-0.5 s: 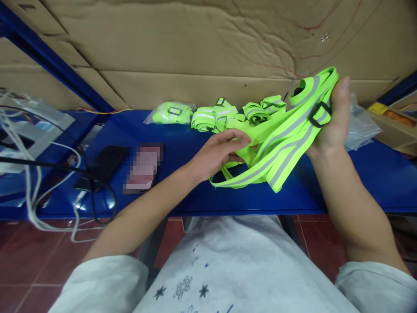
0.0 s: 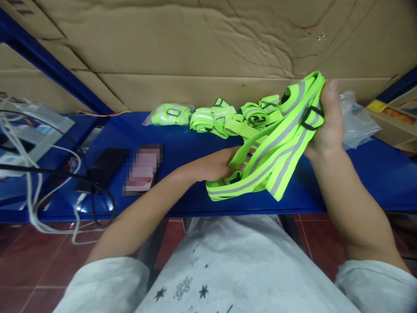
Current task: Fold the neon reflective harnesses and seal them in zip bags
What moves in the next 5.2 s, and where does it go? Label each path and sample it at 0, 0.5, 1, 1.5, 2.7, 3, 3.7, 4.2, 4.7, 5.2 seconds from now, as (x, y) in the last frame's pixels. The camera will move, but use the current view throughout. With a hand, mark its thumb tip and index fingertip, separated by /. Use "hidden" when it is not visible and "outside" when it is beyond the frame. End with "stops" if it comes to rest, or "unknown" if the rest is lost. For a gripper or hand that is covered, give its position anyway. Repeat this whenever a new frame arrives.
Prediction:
neon reflective harness: (280, 143) (267, 155) (250, 174) (248, 170) (252, 157) (263, 138) (275, 129) (274, 128) (270, 131) (269, 132)
left hand: (248, 178)/(262, 158) (255, 173)/(265, 142) (265, 194)/(266, 182) (257, 176)/(253, 173) (262, 166)/(257, 146) (250, 161)/(253, 160) (256, 168)/(257, 149) (244, 158)/(238, 156) (242, 156)/(237, 152) (253, 162)/(245, 151)
right hand: (326, 79)/(296, 93) (292, 119)/(279, 120) (260, 139)/(257, 135) (256, 128)/(252, 134) (251, 144)/(256, 116) (262, 127)/(267, 103) (273, 121)/(282, 96) (273, 120)/(283, 97) (269, 120)/(278, 98) (264, 124)/(271, 104)

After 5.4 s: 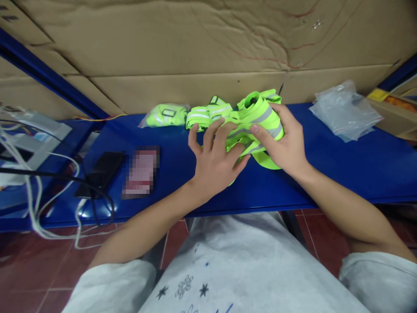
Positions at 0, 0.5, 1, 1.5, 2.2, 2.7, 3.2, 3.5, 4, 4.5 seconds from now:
neon reflective harness: (257, 129) (250, 146) (242, 160) (244, 164) (252, 180) (255, 152) (247, 166) (245, 168) (241, 162) (251, 143)
left hand: (246, 154)/(240, 150) (255, 172)/(243, 115) (256, 178)/(254, 167) (258, 182)/(260, 172) (278, 195)/(278, 187) (252, 183)/(255, 172) (251, 194)/(253, 180) (250, 192)/(253, 172) (250, 177)/(247, 165) (257, 163)/(253, 134)
right hand: (251, 128)/(258, 108) (248, 146)/(250, 118) (242, 158)/(238, 134) (239, 150)/(240, 128) (238, 157)/(241, 134) (255, 131)/(255, 122) (246, 138)/(241, 136) (247, 135)/(244, 134) (233, 163)/(228, 140) (252, 133)/(254, 109)

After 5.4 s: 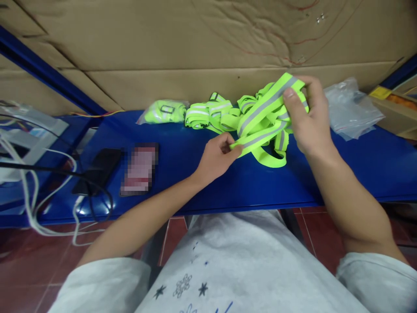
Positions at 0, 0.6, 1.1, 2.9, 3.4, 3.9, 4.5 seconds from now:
neon reflective harness: (274, 115) (249, 135) (248, 140) (251, 173) (230, 137) (234, 141) (251, 161)
left hand: (243, 146)/(230, 152) (260, 168)/(231, 115) (256, 164)/(249, 160) (255, 180)/(258, 164) (247, 140)/(227, 130) (244, 151)/(241, 126) (255, 177)/(251, 151)
right hand: (284, 91)/(284, 88) (247, 135)/(249, 107) (255, 117)/(251, 124) (234, 153)/(235, 155) (231, 153)/(224, 138) (233, 161)/(228, 139) (293, 145)/(280, 136)

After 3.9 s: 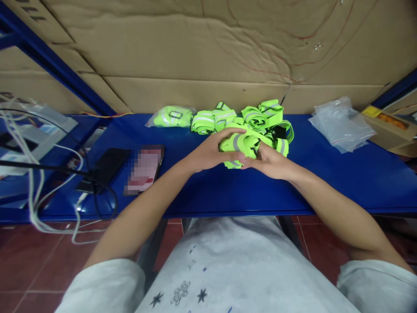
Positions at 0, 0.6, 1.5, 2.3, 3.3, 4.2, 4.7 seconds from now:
neon reflective harness: (238, 148) (253, 168) (252, 161) (244, 154) (241, 149) (242, 147) (241, 145)
clear zip bag: (341, 123) (341, 123) (262, 119) (281, 119) (258, 109) (252, 96) (253, 100)
left hand: (248, 157)/(246, 134) (257, 182)/(254, 158) (259, 179)/(253, 147) (252, 168)/(245, 144) (252, 155)/(237, 142) (253, 155)/(245, 134) (248, 145)/(243, 129)
right hand: (237, 166)/(233, 145) (293, 154)/(281, 145) (256, 142)/(259, 139) (260, 148)/(254, 144) (253, 162)/(247, 152) (264, 148)/(262, 140) (269, 145)/(263, 147)

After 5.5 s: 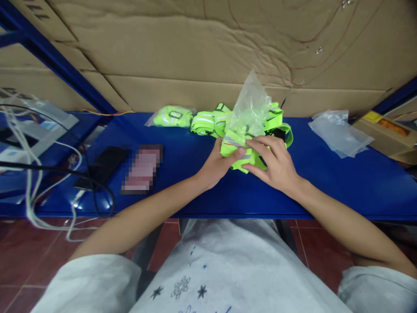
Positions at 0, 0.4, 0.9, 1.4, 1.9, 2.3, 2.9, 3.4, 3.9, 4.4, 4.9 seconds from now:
neon reflective harness: (239, 150) (239, 151) (237, 150) (241, 154) (246, 156) (271, 133) (257, 157) (249, 170) (244, 162) (243, 160) (239, 168)
clear zip bag: (249, 109) (245, 108) (234, 116) (238, 125) (240, 132) (253, 135) (238, 164) (239, 170) (234, 163) (233, 162) (232, 169)
left hand: (246, 148)/(237, 136) (240, 141)/(244, 136) (236, 140)/(243, 137) (239, 146)/(244, 147) (247, 149)/(253, 149) (254, 167)/(243, 135) (253, 176)/(250, 135) (251, 180)/(252, 141) (248, 179)/(243, 146) (248, 176)/(242, 145) (251, 178)/(246, 155)
right hand: (245, 168)/(247, 142) (240, 171)/(240, 145) (244, 167)/(240, 148) (242, 169)/(229, 169) (242, 168)/(235, 167) (283, 128)/(286, 121) (273, 159)/(261, 141) (250, 162)/(251, 161) (252, 162)/(248, 159) (253, 165)/(244, 150) (247, 171)/(240, 164)

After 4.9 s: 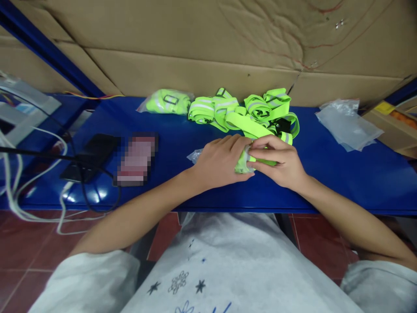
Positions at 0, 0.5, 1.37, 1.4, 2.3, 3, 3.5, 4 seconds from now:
neon reflective harness: (241, 161) (239, 161) (241, 165) (242, 168) (215, 184) (224, 176) (221, 167) (221, 166)
clear zip bag: (233, 162) (229, 160) (235, 165) (236, 166) (214, 185) (225, 174) (222, 165) (222, 164)
left hand: (253, 171)/(249, 146) (246, 163)/(246, 145) (240, 171)/(246, 138) (241, 171)/(247, 139) (238, 157)/(235, 153) (235, 145)/(237, 143) (228, 131)/(228, 135) (220, 123)/(226, 133)
right hand: (250, 164)/(243, 157) (247, 186)/(238, 172) (248, 165)/(239, 162) (248, 166)/(240, 163) (247, 174)/(246, 170) (245, 163)/(247, 156) (258, 139)/(262, 147) (252, 149)/(261, 156)

